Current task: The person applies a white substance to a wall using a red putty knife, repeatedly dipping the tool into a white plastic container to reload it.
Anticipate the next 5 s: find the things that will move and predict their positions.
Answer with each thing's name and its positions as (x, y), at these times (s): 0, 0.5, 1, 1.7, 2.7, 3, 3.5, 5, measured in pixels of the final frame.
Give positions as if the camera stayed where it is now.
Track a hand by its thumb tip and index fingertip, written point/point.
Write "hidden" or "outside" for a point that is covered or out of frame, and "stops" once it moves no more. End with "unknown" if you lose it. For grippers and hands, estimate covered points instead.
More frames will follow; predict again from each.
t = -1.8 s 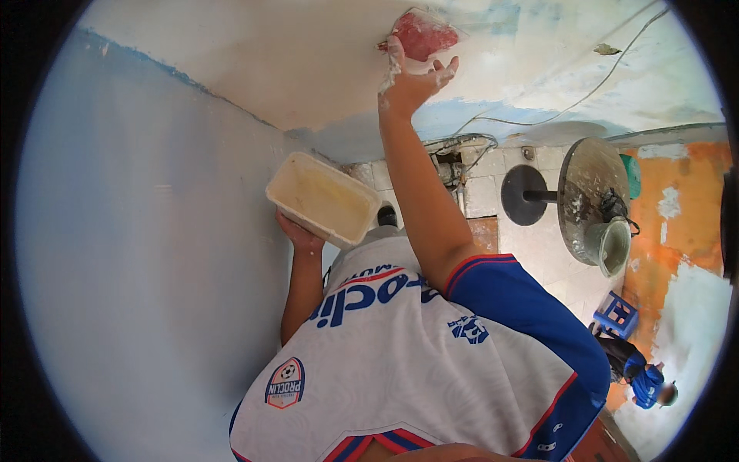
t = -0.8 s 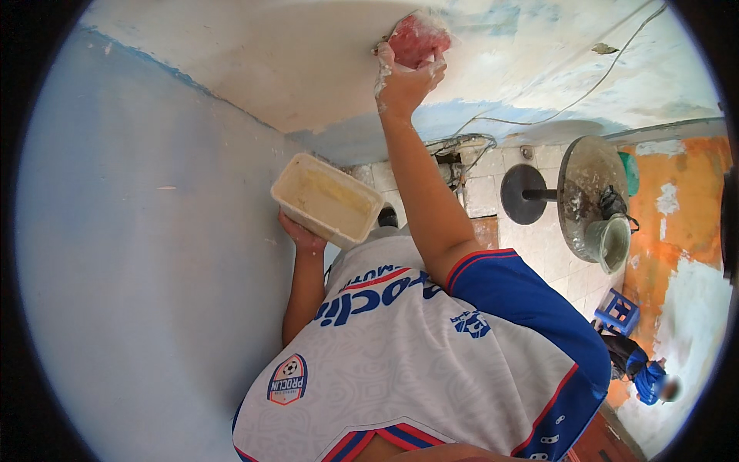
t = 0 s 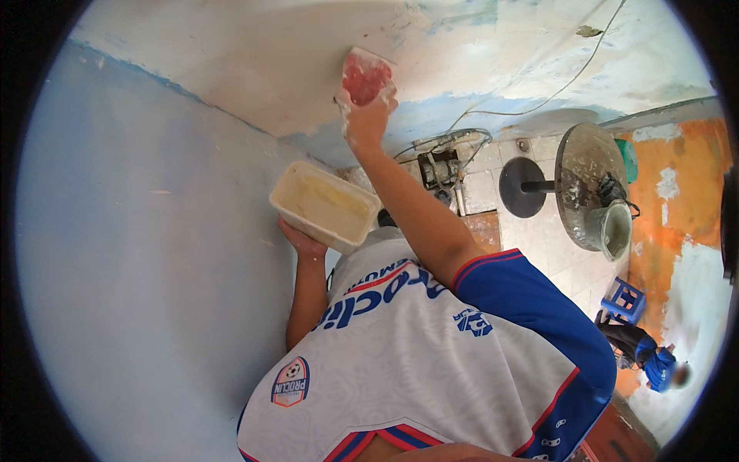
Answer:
red putty knife: (366, 77) (387, 68) (411, 31) (414, 48) (391, 46) (429, 22) (415, 40) (548, 26)
right hand: (344, 87)/(399, 73) (354, 78)/(407, 62) (367, 57)/(413, 46) (376, 59)/(413, 45) (365, 64)/(405, 44) (384, 36)/(431, 26) (384, 61)/(416, 45) (526, 33)/(536, 34)

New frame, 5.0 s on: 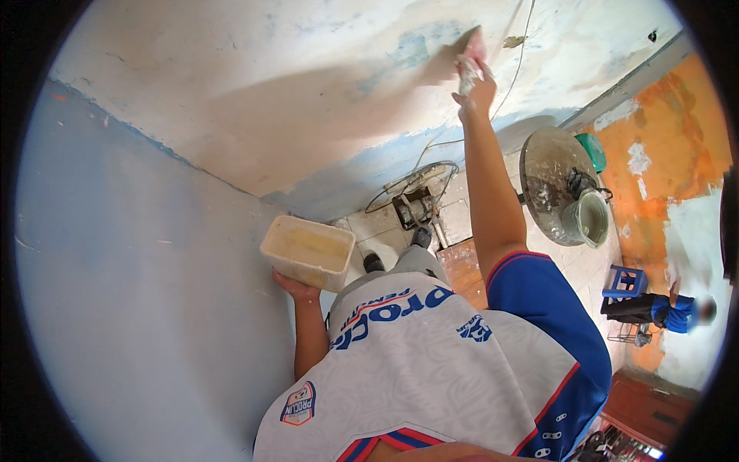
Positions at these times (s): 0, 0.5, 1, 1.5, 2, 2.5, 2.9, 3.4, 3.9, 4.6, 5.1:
red putty knife: (475, 50) (442, 76) (371, 111) (366, 124) (326, 134) (409, 45) (360, 111) (356, 107) (355, 113) (352, 85) (349, 88)
white plastic container: (307, 251) (306, 251) (306, 256) (307, 259) (309, 253) (310, 249) (308, 260) (309, 268) (315, 265) (310, 264) (309, 262)
left hand: (275, 262)/(289, 238) (274, 262)/(286, 238) (272, 265)/(287, 241) (273, 269)/(287, 245) (275, 265)/(288, 241) (276, 258)/(288, 233) (277, 271)/(286, 246) (278, 283)/(284, 256) stops
right hand: (456, 62)/(468, 60) (411, 86)/(417, 86) (342, 121)/(369, 109) (348, 130)/(372, 117) (315, 145)/(347, 126) (383, 57)/(422, 51) (338, 126)/(361, 115) (337, 118)/(354, 104) (329, 122)/(348, 106) (333, 98)/(360, 84) (326, 104)/(361, 99)

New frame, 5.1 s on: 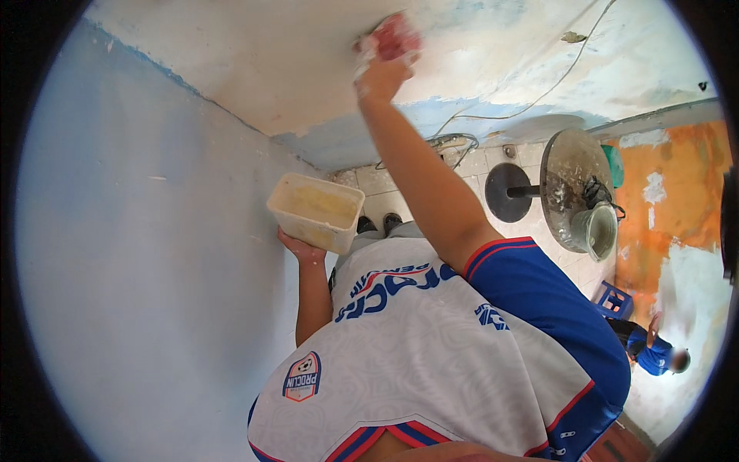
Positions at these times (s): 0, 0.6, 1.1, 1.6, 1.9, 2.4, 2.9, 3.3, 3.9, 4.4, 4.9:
red putty knife: (395, 37) (366, 84) (347, 90) (523, 52) (398, 96) (475, 58) (510, 58) (397, 79) (435, 57) (428, 56) (426, 50)
right hand: (367, 48)/(404, 51) (353, 93)/(390, 80) (346, 94)/(366, 77) (500, 57)/(506, 56) (404, 101)/(405, 101) (457, 65)/(469, 68) (500, 70)/(496, 70) (400, 95)/(401, 93) (404, 71)/(445, 59) (388, 63)/(425, 55) (386, 57)/(424, 57)

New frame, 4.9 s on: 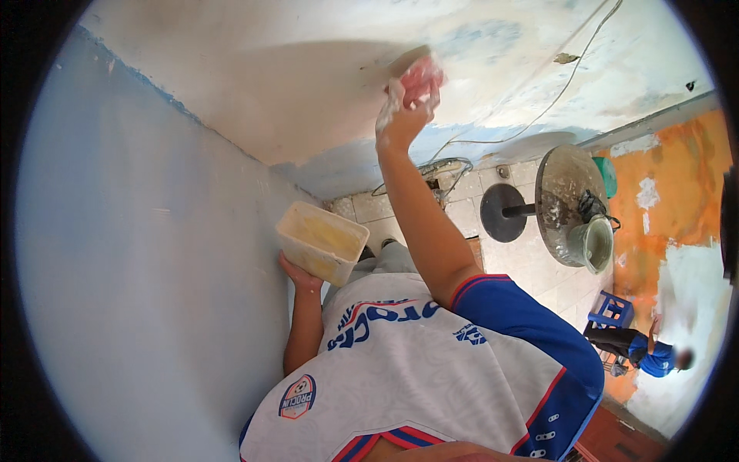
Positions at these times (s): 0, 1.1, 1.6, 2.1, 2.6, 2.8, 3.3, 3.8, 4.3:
red putty knife: (420, 79) (355, 90) (332, 101) (332, 114) (456, 161) (462, 186) (532, 193) (506, 205) (537, 200)
white plastic container: (322, 243) (316, 231) (310, 234) (308, 234) (324, 208) (362, 184) (418, 176) (427, 177) (399, 158)
left hand: (282, 249)/(298, 227) (274, 241)/(290, 218) (275, 241)/(291, 219) (273, 239)/(290, 216) (269, 220)/(285, 188) (291, 199)/(312, 163) (342, 216)/(353, 168) (378, 264)/(343, 216) (341, 227)/(312, 192)
right hand: (382, 87)/(418, 86) (336, 106)/(382, 86) (322, 110)/(363, 95) (325, 129)/(352, 105) (495, 181)/(445, 158) (475, 227)/(472, 183) (541, 232)/(544, 191) (543, 224)/(520, 196) (574, 209)/(546, 184)

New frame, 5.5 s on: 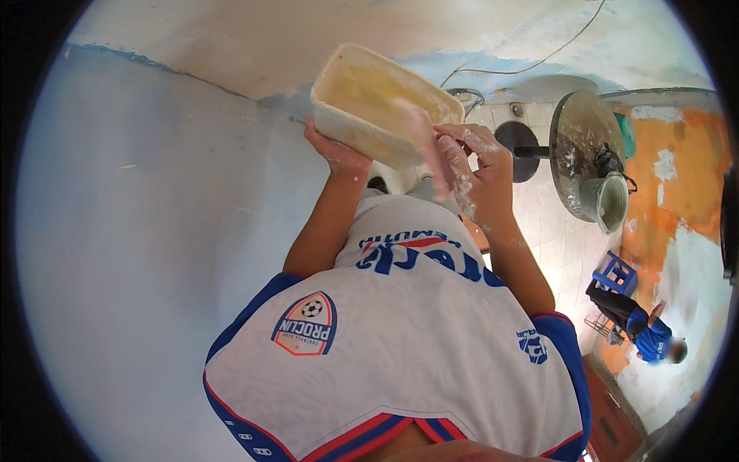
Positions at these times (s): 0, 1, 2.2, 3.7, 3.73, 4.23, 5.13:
red putty knife: (425, 144) (428, 131) (526, 93) outside outside outside outside
white plastic container: (385, 106) (370, 119) (435, 113) (288, 112) (285, 112) (267, 106) (284, 109)
left hand: (307, 115)/(335, 81) (289, 115)/(325, 82) (365, 104)/(398, 83) (240, 149)/(259, 103) (237, 147)/(256, 102) (219, 137)/(242, 101) (231, 138)/(254, 105)
right hand: (448, 145)/(443, 132) (458, 128)/(455, 112) (549, 82)/(528, 64) outside unknown

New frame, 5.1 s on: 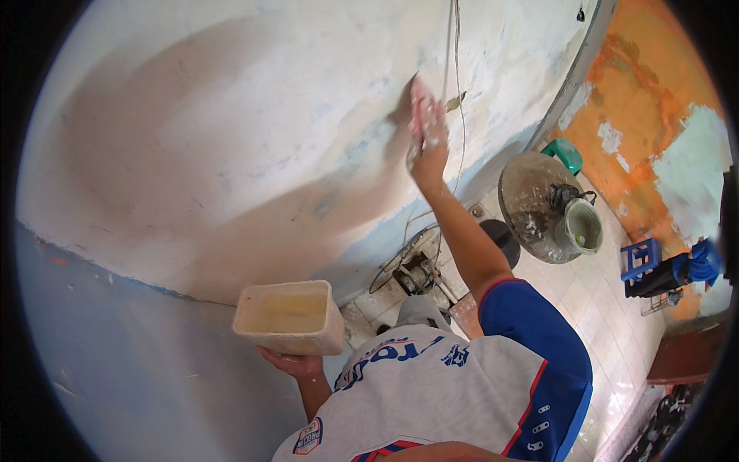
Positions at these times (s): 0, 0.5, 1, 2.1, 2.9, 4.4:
red putty knife: (419, 106) (396, 135) (429, 97) (348, 152) (341, 162) (433, 81)
right hand: (417, 131)/(424, 103) (401, 136)/(403, 107) (422, 117)/(426, 87) (383, 156)/(369, 133) (379, 164)/(358, 143) (423, 110)/(432, 82)

